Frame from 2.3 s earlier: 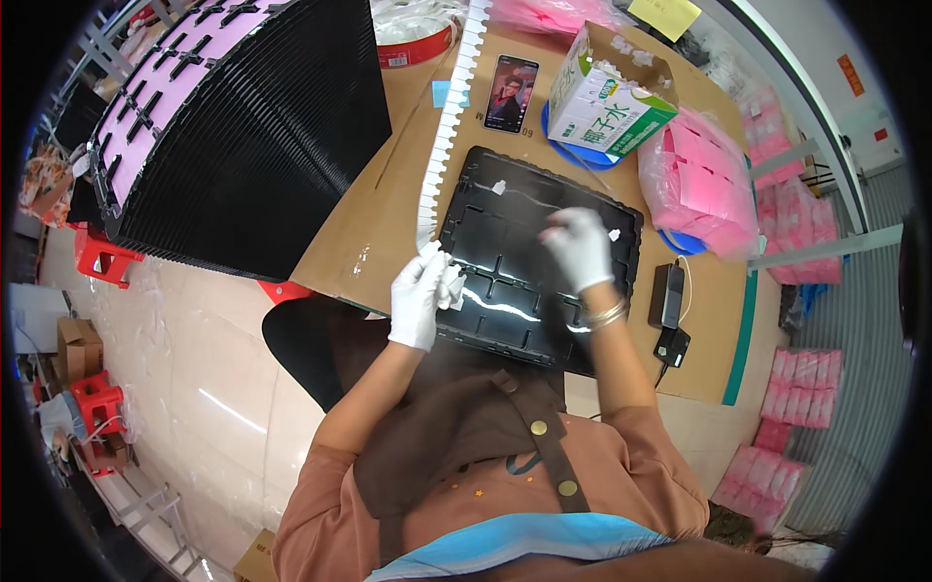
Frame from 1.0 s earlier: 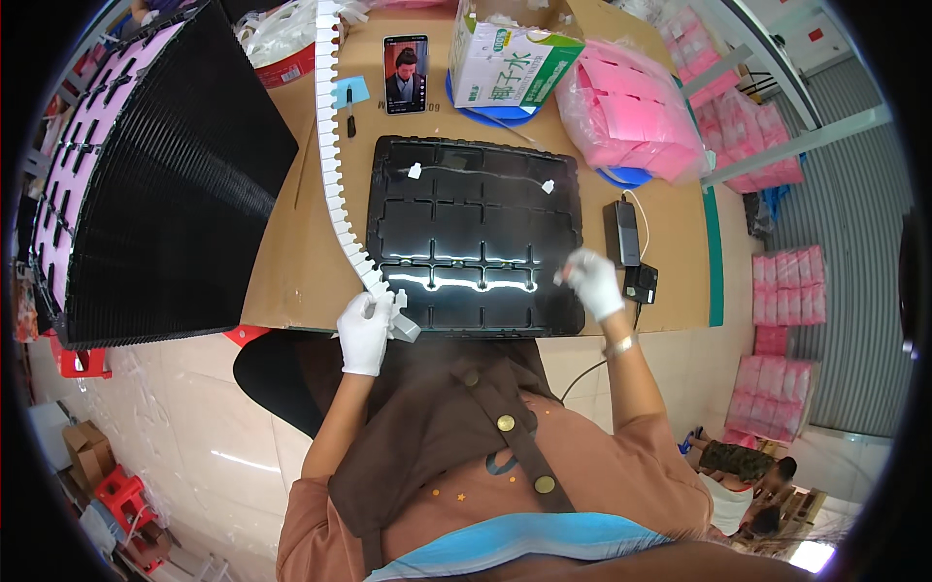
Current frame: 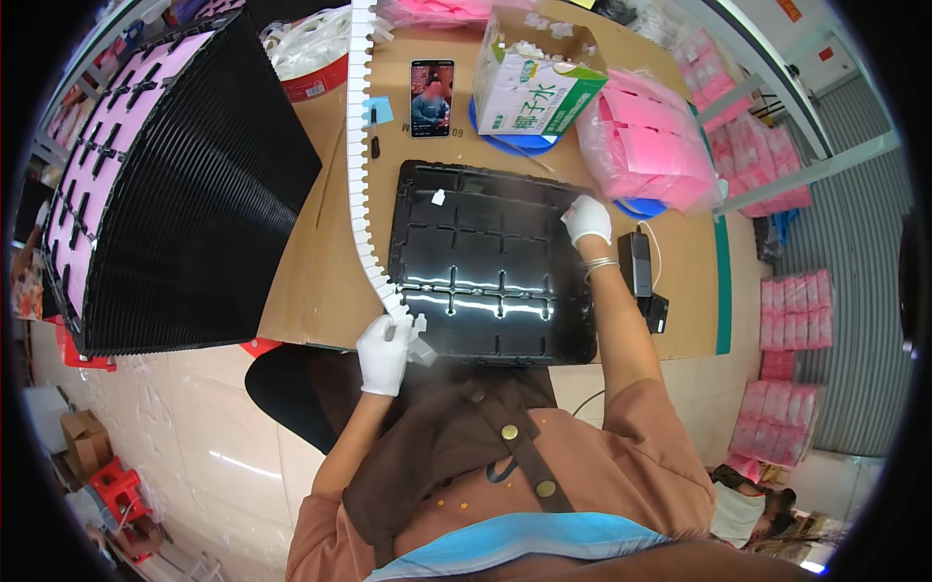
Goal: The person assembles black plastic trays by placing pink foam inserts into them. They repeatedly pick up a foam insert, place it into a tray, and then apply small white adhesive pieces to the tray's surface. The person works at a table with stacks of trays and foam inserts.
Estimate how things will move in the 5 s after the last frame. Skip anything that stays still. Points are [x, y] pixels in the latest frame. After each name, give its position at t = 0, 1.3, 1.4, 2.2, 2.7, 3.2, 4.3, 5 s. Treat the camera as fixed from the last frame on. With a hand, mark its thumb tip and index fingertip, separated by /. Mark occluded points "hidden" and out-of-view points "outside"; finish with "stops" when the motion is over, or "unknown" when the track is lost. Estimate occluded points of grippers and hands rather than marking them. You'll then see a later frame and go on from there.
white adhesive tab strip: [357, 167] [346, 181] [344, 186] [343, 213] [345, 213] [345, 215] [290, 139] [370, 147]
left hand: [408, 318]/[402, 335] [415, 318]/[408, 333] [413, 318]/[408, 331] [400, 320]/[406, 328] [401, 321]/[407, 324] [402, 319]/[407, 329] [319, 322]/[324, 323] [351, 284]/[324, 261]
right hand: [571, 212]/[575, 213] [453, 190]/[453, 189] [453, 199]/[451, 199] [437, 321]/[434, 315] [431, 321]/[430, 316] [429, 313]/[429, 314] [630, 149]/[639, 141] [627, 148]/[633, 145]

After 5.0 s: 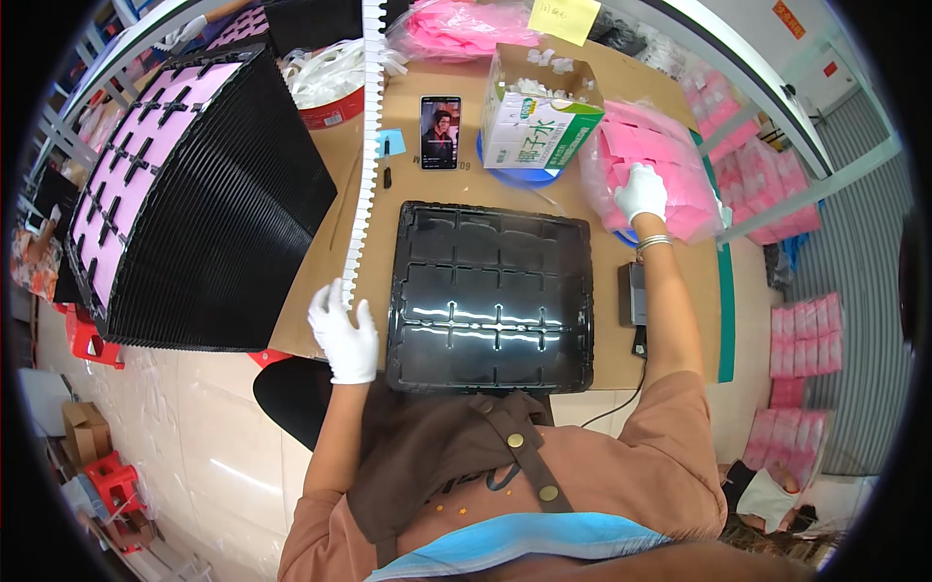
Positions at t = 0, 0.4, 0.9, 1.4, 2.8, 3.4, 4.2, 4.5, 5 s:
black plastic tray: [492, 297] [492, 297] [492, 297] [492, 297] [492, 297] [492, 297] [372, 209] [119, 163] [146, 148]
pink foam insert: [651, 164] [649, 167] [511, 279] [482, 284] [492, 299] [494, 299] [371, 208] [117, 165] [145, 149]
left hand: [359, 304]/[335, 281] [414, 314]/[414, 302] [463, 293]/[467, 294] [410, 327]/[403, 311] [451, 254]/[434, 224] [424, 394]/[423, 355] [237, 362]/[207, 331] [66, 309]/[65, 296] [90, 281]/[92, 281]
right hand: [628, 180]/[634, 176] [657, 163]/[656, 161] [536, 304]/[544, 286] [557, 320]/[559, 319] [570, 229]/[566, 226] [561, 338]/[558, 347] [600, 292]/[581, 275] [428, 276]/[419, 271] [361, 209]/[358, 206]

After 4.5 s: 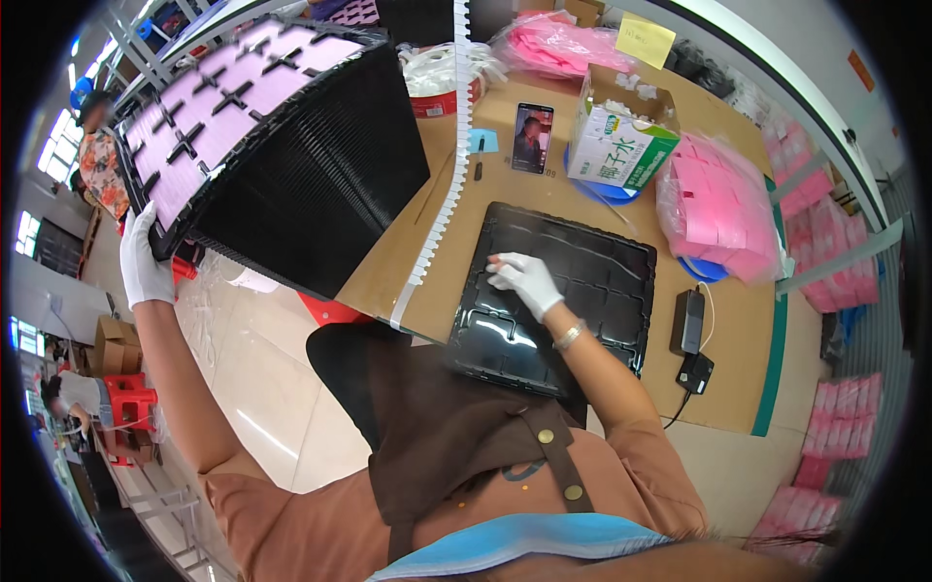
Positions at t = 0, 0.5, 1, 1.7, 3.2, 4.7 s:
white adhesive tab strip: [462, 160] [460, 153] [398, 177] [392, 185] [395, 190] [431, 188]
black plastic tray: [233, 105] [260, 99] [241, 113] stops
pink foam insert: [233, 105] [260, 99] [241, 113] stops
left hand: [150, 212]/[152, 202] [181, 198]/[182, 199] [426, 282]/[419, 265] [408, 261]/[415, 261] [439, 270]/[448, 271] [472, 281]/[478, 283]
right hand: [500, 264]/[492, 260] [448, 197]/[446, 194] [456, 208]/[445, 201] [475, 263]/[476, 258] [481, 312]/[478, 308] [601, 342]/[603, 342]

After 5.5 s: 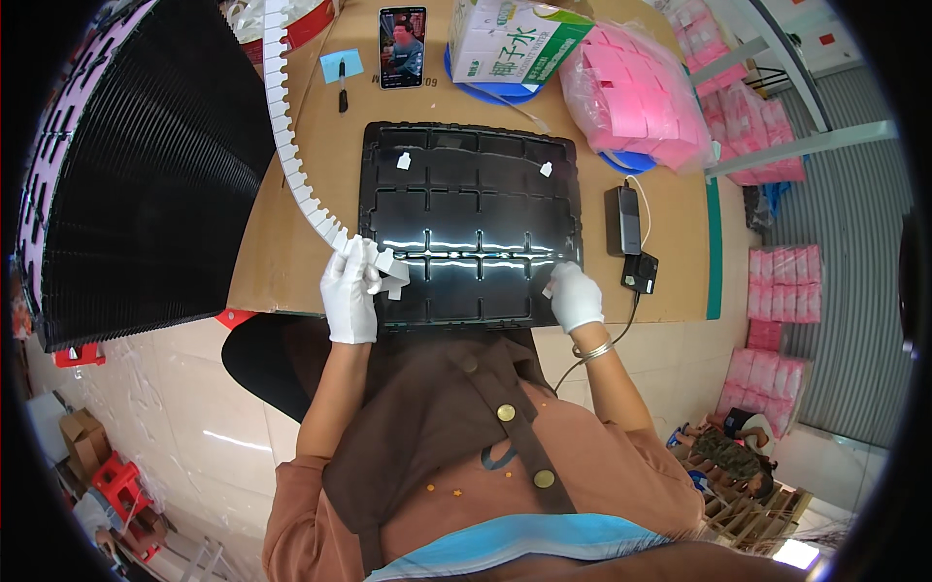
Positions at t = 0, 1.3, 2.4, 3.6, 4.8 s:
white adhesive tab strip: [285, 145] [251, 131] [212, 189] [216, 161] [309, 154]
small white adhesive tab: [403, 162] [403, 162] [397, 230] hidden hidden
left hand: [355, 240]/[367, 241] [334, 241]/[344, 238] [316, 251]/[327, 247] [304, 259]/[313, 253] [379, 292]/[374, 286]
right hand: [557, 284]/[556, 284] [547, 170]/[544, 170] [416, 217]/[417, 221] [406, 266]/[408, 271] [400, 284]/[404, 283]

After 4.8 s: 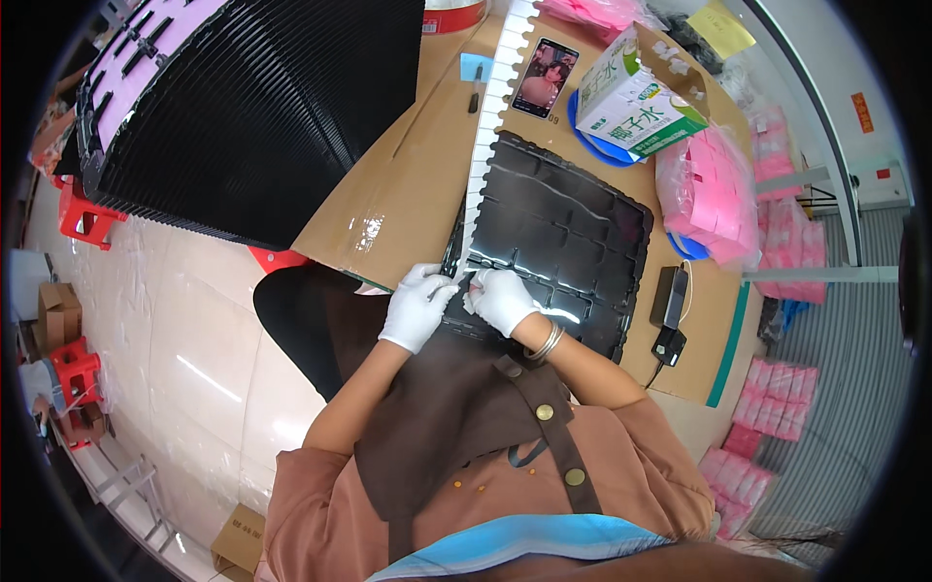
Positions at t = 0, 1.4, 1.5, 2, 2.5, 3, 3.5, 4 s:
white adhesive tab strip: [484, 145] [579, 65] [612, 93] stops
pink foam insert: hidden [723, 190] [727, 196] [681, 232] [580, 232] [552, 204] [558, 223] [563, 229]
left hand: [454, 291]/[449, 283] [449, 242]/[445, 217] [492, 242]/[493, 220] [594, 242]/[601, 245] [528, 219]/[533, 215] [515, 187]/[510, 157] [494, 232]/[489, 215] [489, 235]/[485, 220]
right hand: [474, 290]/[475, 290] [700, 206]/[700, 209] [717, 208]/[713, 208] [660, 275]/[669, 263] [627, 218]/[641, 189] [592, 181]/[600, 178] [636, 221]/[631, 217] [643, 240]/[636, 239]

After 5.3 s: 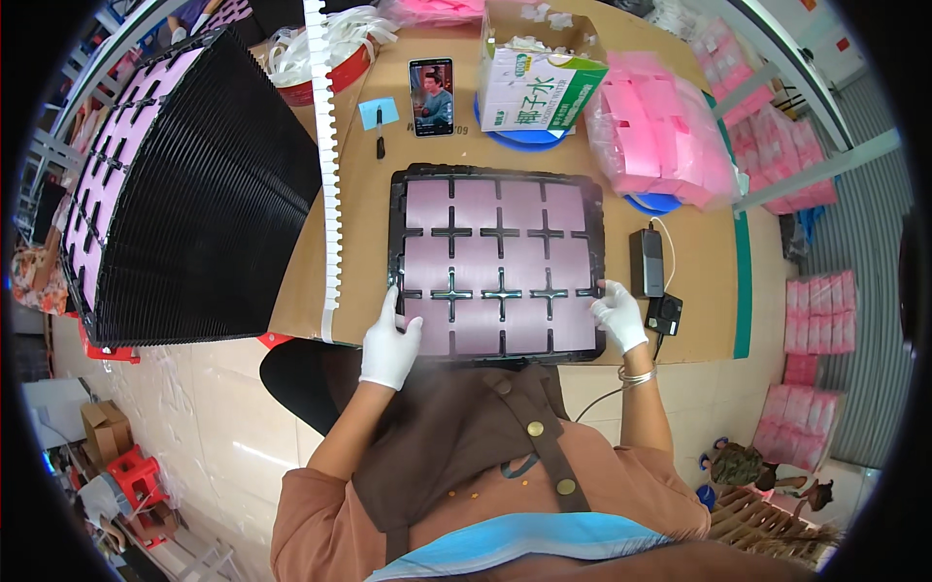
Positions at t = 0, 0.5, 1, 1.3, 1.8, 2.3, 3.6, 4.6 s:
white adhesive tab strip: [329, 167] [329, 167] [329, 167] [329, 167] [329, 167] [329, 167] [260, 208] [220, 240]
black plastic tray: [497, 263] [497, 263] [497, 263] [496, 277] [505, 263] [107, 193] [83, 219] [83, 219]
pink foam insert: [497, 265] [497, 264] [500, 271] [497, 276] [506, 260] [107, 193] [83, 219] [83, 219]
left hand: [414, 322]/[390, 290] [472, 232]/[443, 200] [460, 329]/[449, 277] [440, 379]/[435, 343] [419, 334]/[398, 320] [86, 358]/[73, 333] [130, 326]/[106, 324] [325, 280]/[336, 277]
right hand: [591, 303]/[599, 283] [564, 194]/[561, 188] [574, 242]/[571, 245] [564, 323]/[570, 334] [612, 283]/[613, 286] [499, 257]/[494, 244] [350, 261]/[353, 265] [446, 195]/[442, 188]

